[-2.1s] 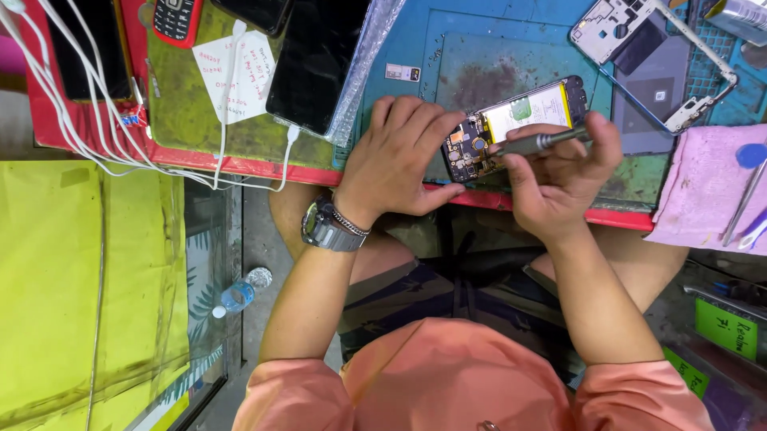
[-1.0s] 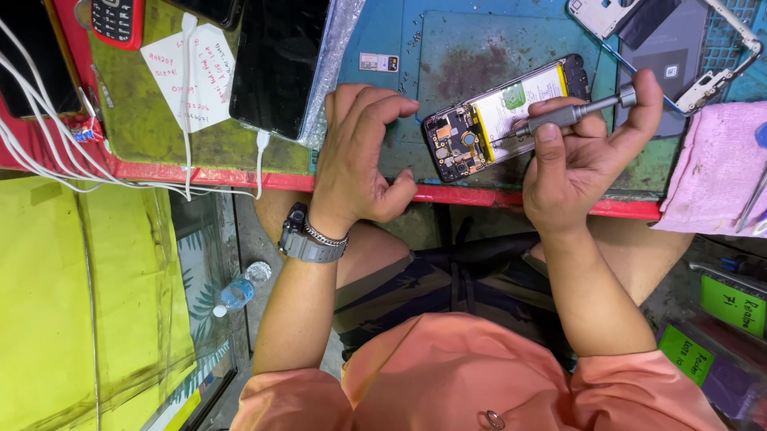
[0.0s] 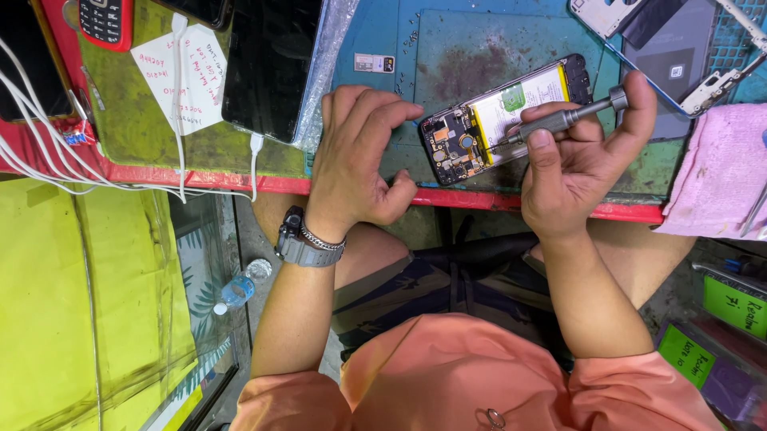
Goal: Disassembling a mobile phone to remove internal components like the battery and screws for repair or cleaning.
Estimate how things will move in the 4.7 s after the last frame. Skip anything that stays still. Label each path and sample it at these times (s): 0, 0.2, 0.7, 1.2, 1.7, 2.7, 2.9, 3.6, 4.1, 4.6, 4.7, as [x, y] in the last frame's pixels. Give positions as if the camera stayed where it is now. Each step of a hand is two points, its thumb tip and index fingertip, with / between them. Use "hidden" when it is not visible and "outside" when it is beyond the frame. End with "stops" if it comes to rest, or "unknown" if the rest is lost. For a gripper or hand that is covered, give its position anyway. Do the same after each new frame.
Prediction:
grey precision screwdriver: [557, 121] [557, 121] [557, 121] [552, 120] [550, 131] [554, 172] [550, 175] [519, 180] [514, 177] [519, 171] [519, 170]
left hand: [398, 176]/[415, 113] [398, 177]/[415, 114] [398, 177]/[417, 116] [407, 176]/[422, 115] [458, 199]/[438, 119] [461, 190]/[435, 117] [461, 188]/[435, 116] [459, 186]/[435, 118] [453, 187]/[435, 117] [445, 187]/[434, 115] [444, 187]/[434, 115]
right hand: [544, 132]/[636, 84] [543, 131]/[636, 85] [543, 132]/[634, 84] [535, 130]/[627, 83] [538, 140]/[615, 112] [536, 173]/[600, 176] [534, 179]/[585, 179] [522, 188]/[523, 170] [534, 188]/[522, 172] [531, 180]/[527, 165] [527, 181]/[525, 164]

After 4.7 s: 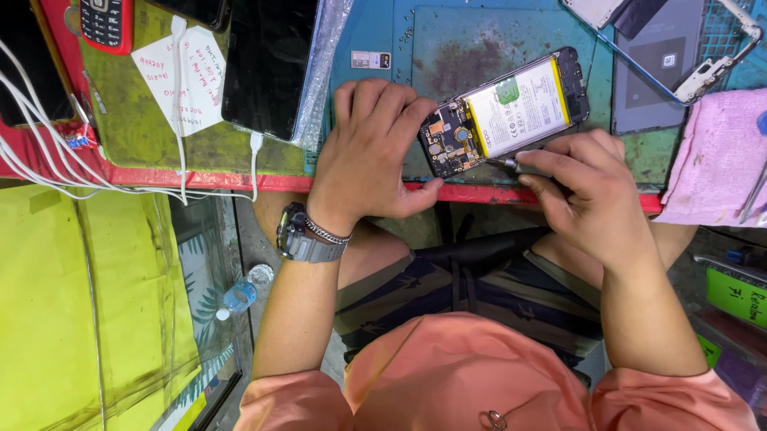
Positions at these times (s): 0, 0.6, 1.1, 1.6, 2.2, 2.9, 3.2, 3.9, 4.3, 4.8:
left hand: [439, 183]/[427, 112] [452, 186]/[428, 111] [453, 184]/[430, 110] [452, 183]/[428, 111] [454, 182]/[452, 111] [423, 179]/[449, 111] [420, 184]/[455, 104] [414, 179]/[456, 101] [411, 180]/[457, 98] [440, 123]/[461, 134]

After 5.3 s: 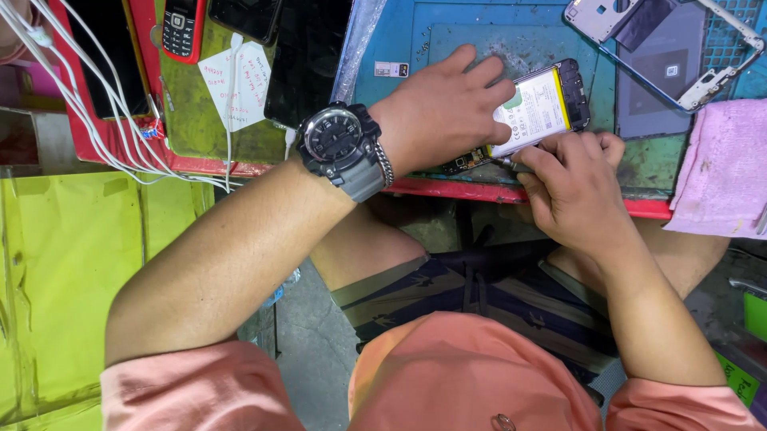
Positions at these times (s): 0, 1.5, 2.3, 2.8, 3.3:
grey precision screwdriver: [516, 165] [520, 172] [532, 170] [531, 171] [524, 170]
left hand: [478, 128]/[486, 136] [462, 183]/[428, 119] stops
right hand: [529, 173]/[521, 158] [523, 177]/[529, 164] [533, 178]/[543, 165] [530, 178]/[538, 164] [527, 177]/[531, 161]

